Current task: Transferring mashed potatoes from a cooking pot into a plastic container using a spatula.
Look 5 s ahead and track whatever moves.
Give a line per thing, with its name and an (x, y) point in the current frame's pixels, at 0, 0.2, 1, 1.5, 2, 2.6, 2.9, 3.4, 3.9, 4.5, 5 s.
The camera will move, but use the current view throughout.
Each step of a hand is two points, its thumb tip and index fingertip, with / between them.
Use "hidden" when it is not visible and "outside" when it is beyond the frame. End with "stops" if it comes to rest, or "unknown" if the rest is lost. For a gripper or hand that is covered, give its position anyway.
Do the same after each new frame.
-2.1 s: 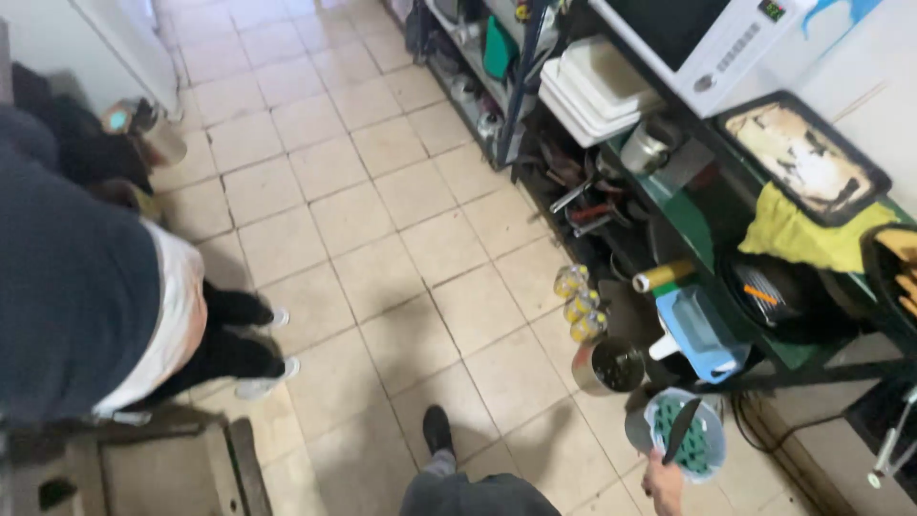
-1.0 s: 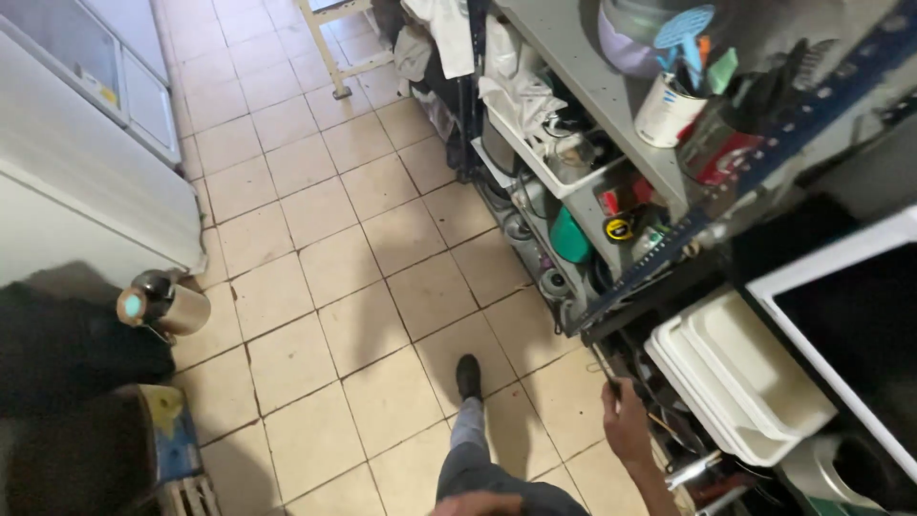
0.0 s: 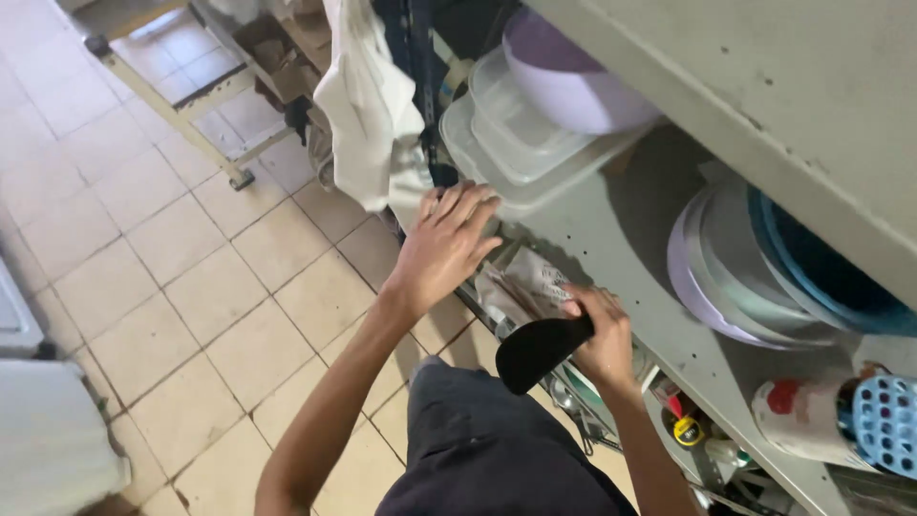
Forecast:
black spatula: (556, 344) (517, 250) (608, 157) (738, 263) (791, 473) outside outside outside outside hidden hidden
large clear rectangular plastic container: (533, 165) (533, 165) (550, 156) (645, 244) (669, 397) (617, 503) outside outside outside hidden hidden
stack of clear plastic tubs with a purple bowl on top: (537, 118) (506, 101) (524, 73) (575, 106) (581, 125) (553, 39) hidden hidden hidden hidden hidden
left hand: (495, 249)/(491, 210) (470, 205)/(478, 171) (484, 153)/(489, 150) (471, 190)/(478, 183) (488, 177)/(494, 174) (492, 186)/(498, 158) (656, 417)/(663, 438) outside outside unknown
right hand: (572, 306)/(569, 294) (525, 229)/(521, 207) (554, 194)/(557, 203) (660, 304)/(666, 319) (706, 506)/outside outside outside outside outside unknown

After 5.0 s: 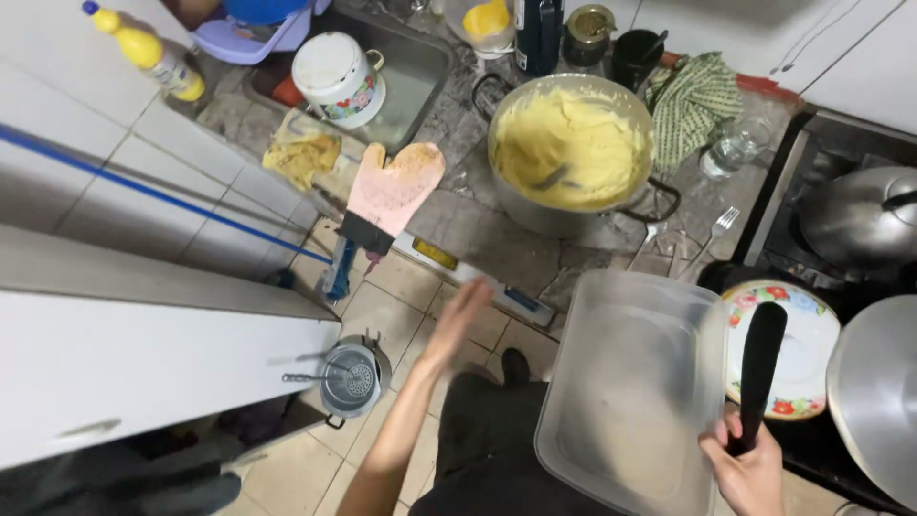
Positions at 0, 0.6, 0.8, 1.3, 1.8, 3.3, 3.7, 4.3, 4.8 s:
black spatula: (757, 376) outside (780, 474) (757, 303) (738, 237) (366, 107) (380, 146) (361, 155) (416, 111)
large clear rectangular plastic container: (633, 390) (682, 449) (644, 405) (652, 304) (634, 247) (596, 220) stops
metal cooking pot with black handles: (570, 151) (611, 148) (584, 77) (602, 13) outside outside outside outside outside
left hand: (483, 292)/(484, 279) (507, 102)/(501, 123) (468, 86)/(460, 108) (391, 85)/(387, 117) (350, 80)/(347, 122) (292, 59)/(283, 91) (294, 55)/(285, 89) (298, 46)/(288, 83) (301, 46)/(290, 86)
right hand: (702, 443)/(726, 439) (680, 499)/(701, 509) (678, 470)/(698, 483) (703, 337)/(721, 345) (703, 271)/(711, 279) (401, 129)/(365, 104) (411, 164)/(367, 140) (406, 179)/(385, 174) (432, 136)/(415, 113)

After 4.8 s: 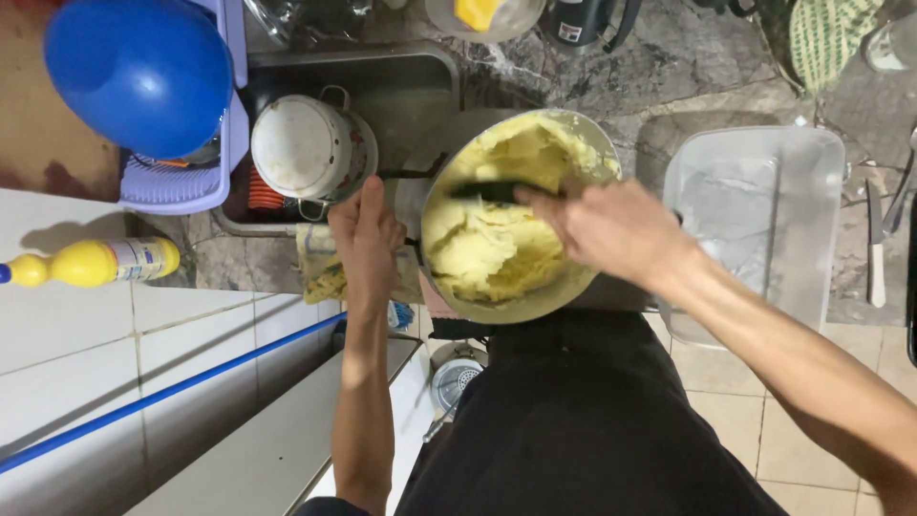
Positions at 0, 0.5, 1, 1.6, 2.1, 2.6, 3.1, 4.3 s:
black spatula: (516, 193) (487, 255) (522, 275) (619, 294) (755, 214) (555, 273) (600, 290) (556, 252)
metal cooking pot with black handles: (519, 216) (516, 227) (524, 215) (548, 224) (575, 230) (569, 217) (577, 223) (558, 212)
left hand: (370, 183)/(372, 230) (375, 181)/(374, 232) (381, 183)/(385, 232) (405, 188)/(403, 241) (437, 184)/(430, 242) (439, 183)/(440, 241) (445, 175)/(441, 235) (444, 175)/(441, 234)
right hand: (550, 223)/(512, 192) (526, 245)/(481, 224) (544, 275)/(536, 266) (628, 291)/(603, 288) (764, 262)/(773, 232) (588, 297)/(578, 274) (620, 288)/(590, 286) (592, 287)/(558, 245)

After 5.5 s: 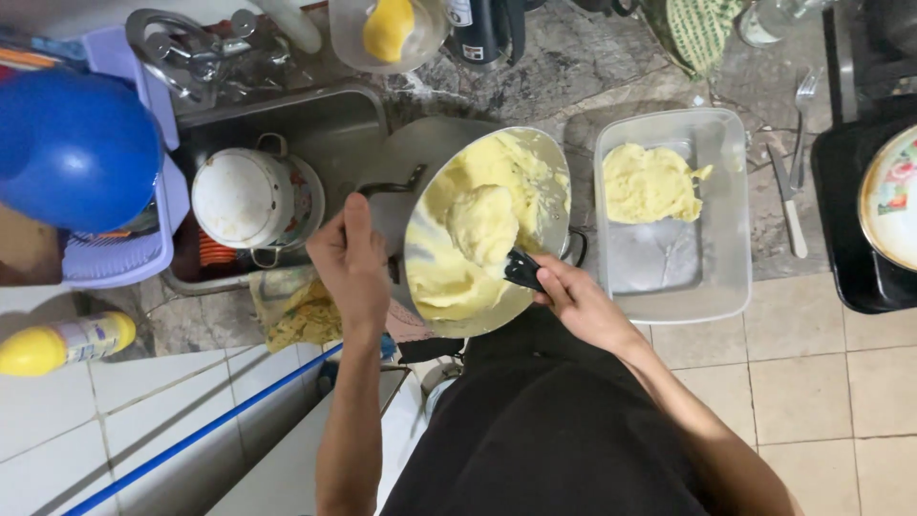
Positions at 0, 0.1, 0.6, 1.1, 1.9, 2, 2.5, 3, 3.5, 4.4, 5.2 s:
black spatula: (520, 268) (538, 273) (516, 256) (516, 239) (593, 287) (653, 290) (676, 269) (543, 262) (529, 265) (645, 301) (630, 259)
metal cooking pot with black handles: (480, 228) (480, 232) (485, 233) (471, 228) (497, 237) (499, 235) (487, 250) (499, 257) (500, 232) (508, 242) (520, 253)
left hand: (358, 202)/(364, 256) (355, 201)/(361, 255) (362, 195)/(364, 251) (391, 192)/(386, 235) (387, 177)/(388, 227) (385, 177)/(387, 230) (375, 190)/(377, 246) (419, 203)/(413, 239) (405, 205)/(408, 240) (375, 194)/(380, 250) (391, 203)/(401, 257)
right hand: (535, 274)/(517, 262) (556, 278)/(538, 264) (552, 289)/(518, 249) (552, 270)/(531, 240) (616, 290)/(593, 278) (674, 300)/(653, 284) (692, 311)/(693, 280) (570, 287)/(551, 248) (540, 279)/(530, 263) (662, 307)/(635, 293) (663, 307)/(640, 259)

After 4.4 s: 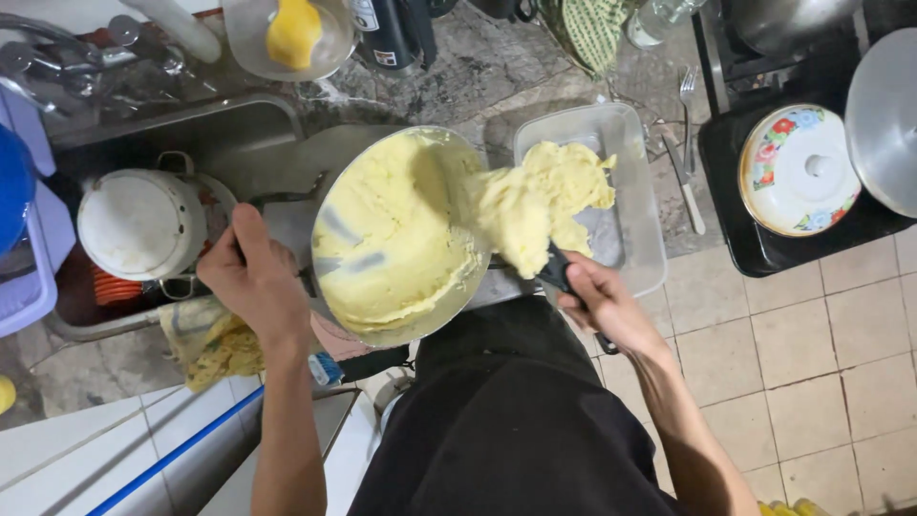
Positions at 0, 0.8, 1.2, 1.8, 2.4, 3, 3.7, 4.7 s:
black spatula: (553, 268) (522, 230) (444, 198) (437, 210) (444, 219) (454, 213) (392, 299) (376, 307)
metal cooking pot with black handles: (397, 235) (410, 243) (397, 255) (381, 245) (390, 249) (371, 242) (379, 243) (381, 244)
left hand: (241, 209)/(263, 265) (258, 215)/(286, 269) (282, 213)/(295, 253) (297, 211)/(307, 247) (288, 212)/(300, 241) (313, 219)/(320, 239) (316, 214)/(314, 252) (304, 218)/(304, 260)
right hand: (567, 271)/(544, 263) (561, 270)/(530, 228) (472, 219)/(442, 182) (462, 237)/(445, 206) (463, 235)/(437, 213) (470, 224)/(474, 217) (407, 302)/(399, 303) (385, 303)/(394, 314)

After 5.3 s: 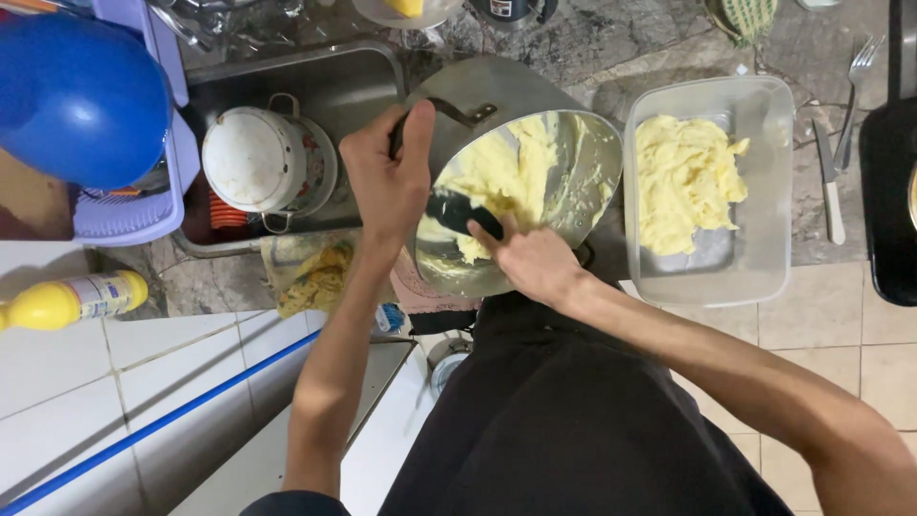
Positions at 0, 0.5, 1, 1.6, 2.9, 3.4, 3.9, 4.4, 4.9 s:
black spatula: (473, 218) (472, 177) (472, 214) (482, 214) (537, 193) (551, 195) (486, 246) (511, 234) (673, 255)
metal cooking pot with black handles: (509, 183) (528, 184) (525, 174) (516, 172) (516, 167) (506, 161) (506, 161) (511, 169) (519, 181)
left hand: (421, 106)/(409, 145) (407, 93)/(409, 129) (379, 89)/(388, 138) (391, 81)/(391, 129) (404, 78)/(393, 119) (408, 76)/(398, 129) (408, 85)/(409, 135) (396, 89)/(396, 138) (410, 88)/(406, 138)
right hand: (522, 244)/(476, 210) (531, 225)/(486, 181) (490, 226)/(474, 220) (554, 230)/(495, 202) (579, 214)/(537, 183) (585, 230)/(570, 201) (493, 246)/(482, 237) (522, 226)/(497, 223) (693, 249)/(659, 243)

